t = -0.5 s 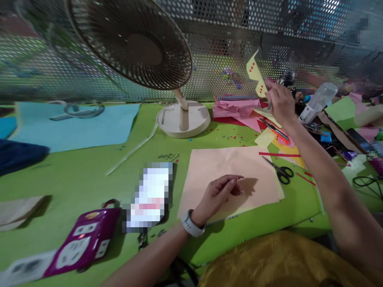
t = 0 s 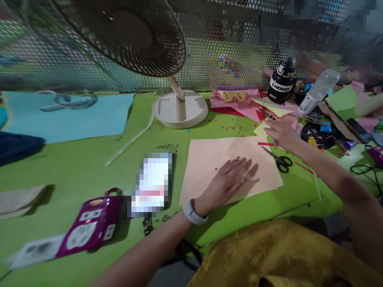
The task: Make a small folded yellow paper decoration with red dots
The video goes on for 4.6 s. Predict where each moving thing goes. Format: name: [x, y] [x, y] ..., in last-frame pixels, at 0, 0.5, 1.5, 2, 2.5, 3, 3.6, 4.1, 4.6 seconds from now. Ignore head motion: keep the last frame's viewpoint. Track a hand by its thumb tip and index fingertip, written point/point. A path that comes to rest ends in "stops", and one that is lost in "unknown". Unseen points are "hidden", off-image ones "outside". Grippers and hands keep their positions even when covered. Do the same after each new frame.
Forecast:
black-handled scissors: [278, 159] [279, 162] [285, 144] stops
left hand: [245, 180]/[250, 162] [249, 189]/[254, 167] [253, 199]/[257, 178] [254, 199]/[257, 177] [254, 199]/[258, 177] [254, 199]/[257, 177] [256, 200]/[258, 179] [256, 202]/[258, 178] [256, 210]/[259, 178]
right hand: [270, 132]/[262, 131] [271, 147]/[264, 139] [244, 157]/[240, 142] [246, 154]/[252, 135] [225, 142]/[229, 125] [234, 156]/[231, 137] [229, 152]/[222, 140] [235, 147]/[230, 132] [273, 193]/[262, 177]

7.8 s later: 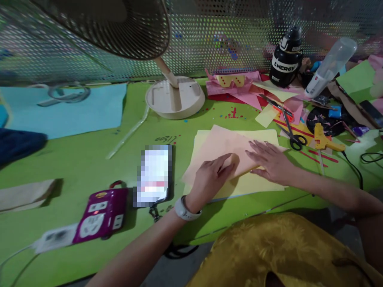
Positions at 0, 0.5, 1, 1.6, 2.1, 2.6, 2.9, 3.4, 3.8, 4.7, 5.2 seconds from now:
peach paper sheet: [230, 155] [228, 158] [230, 161] [229, 167] stops
left hand: [229, 165]/[229, 155] [238, 184]/[239, 161] [238, 187]/[232, 157] [240, 194]/[233, 156] [241, 191]/[238, 159] [241, 192]/[239, 161] [242, 190]/[239, 161] [241, 187]/[238, 159] stops
right hand: [252, 169]/[247, 150] [251, 168]/[246, 152] [250, 171]/[246, 152] [250, 174]/[244, 153] [250, 175]/[244, 153] [250, 175]/[245, 155] [250, 175]/[246, 154] [250, 175]/[246, 154] [250, 178]/[246, 153] [251, 178]/[247, 153] [252, 175]/[251, 149]

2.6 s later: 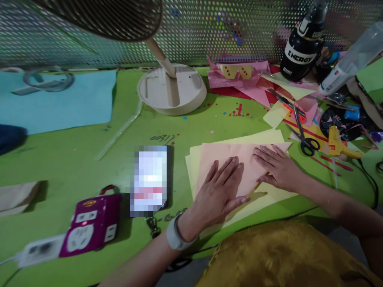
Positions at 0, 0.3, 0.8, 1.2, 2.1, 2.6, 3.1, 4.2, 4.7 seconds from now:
left hand: [247, 199]/[245, 165] [248, 198]/[245, 165] [247, 194]/[244, 163] [245, 193]/[243, 163] [246, 193]/[244, 163] [246, 192]/[244, 163] [245, 185]/[246, 162] [241, 179]/[245, 160] [248, 194]/[244, 160]
right hand: [257, 180]/[252, 157] [257, 181]/[252, 157] [257, 181]/[252, 157] [257, 184]/[253, 155] [257, 184]/[254, 156] [259, 181]/[258, 151] [264, 174]/[263, 144] [242, 254]/[228, 211] [275, 189]/[271, 155]

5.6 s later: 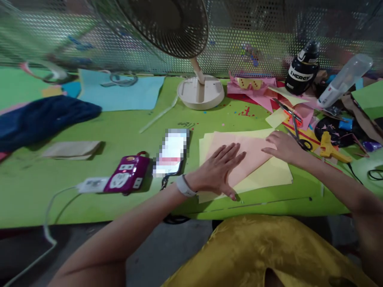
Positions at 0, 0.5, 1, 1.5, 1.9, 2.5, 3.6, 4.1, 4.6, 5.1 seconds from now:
peach paper sheet: [239, 157] [242, 154] [243, 109] [259, 153] [253, 164] [252, 153] [251, 145] [253, 145] stops
left hand: [235, 200]/[246, 153] [238, 199]/[246, 153] [221, 143]/[197, 107] [222, 156]/[235, 148] [225, 168]/[243, 164] [224, 169]/[223, 172] [249, 183]/[258, 157] stops
right hand: [263, 150]/[266, 142] [252, 142]/[260, 143] [280, 115]/[286, 120] [282, 123]/[274, 117] [276, 160]/[261, 155] [275, 162]/[273, 164] [266, 145]/[274, 149] [267, 146]/[274, 148] [277, 140]/[279, 141] [255, 185]/[251, 158]

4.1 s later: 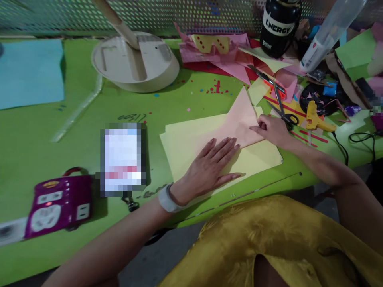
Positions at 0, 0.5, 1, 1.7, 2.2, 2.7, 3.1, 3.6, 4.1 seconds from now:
peach paper sheet: [235, 129] [238, 128] [237, 129] [238, 128] [239, 127] [235, 135] [235, 141] [238, 131] [241, 130]
left hand: [239, 175]/[243, 145] [239, 175]/[243, 146] [238, 174]/[242, 146] [238, 174]/[243, 146] [239, 177]/[243, 145] [220, 187]/[223, 153] [217, 166]/[216, 153] [238, 152]/[226, 161] [233, 152]/[212, 166]
right hand: [251, 127]/[260, 129] [261, 119]/[264, 119] [245, 172]/[235, 144] [245, 172]/[236, 144] [247, 174]/[238, 144] [263, 167]/[257, 138] [257, 141]/[255, 132] [243, 149]/[254, 146] [252, 146]/[263, 142]

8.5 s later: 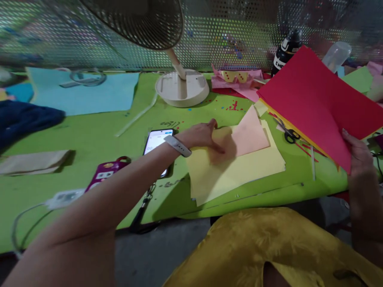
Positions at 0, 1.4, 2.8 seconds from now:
stack of red and yellow sheets: [320, 104] [273, 141] [189, 167]
right hand: [338, 132]/[338, 127] [268, 141]/[266, 132] [269, 134]/[269, 130]

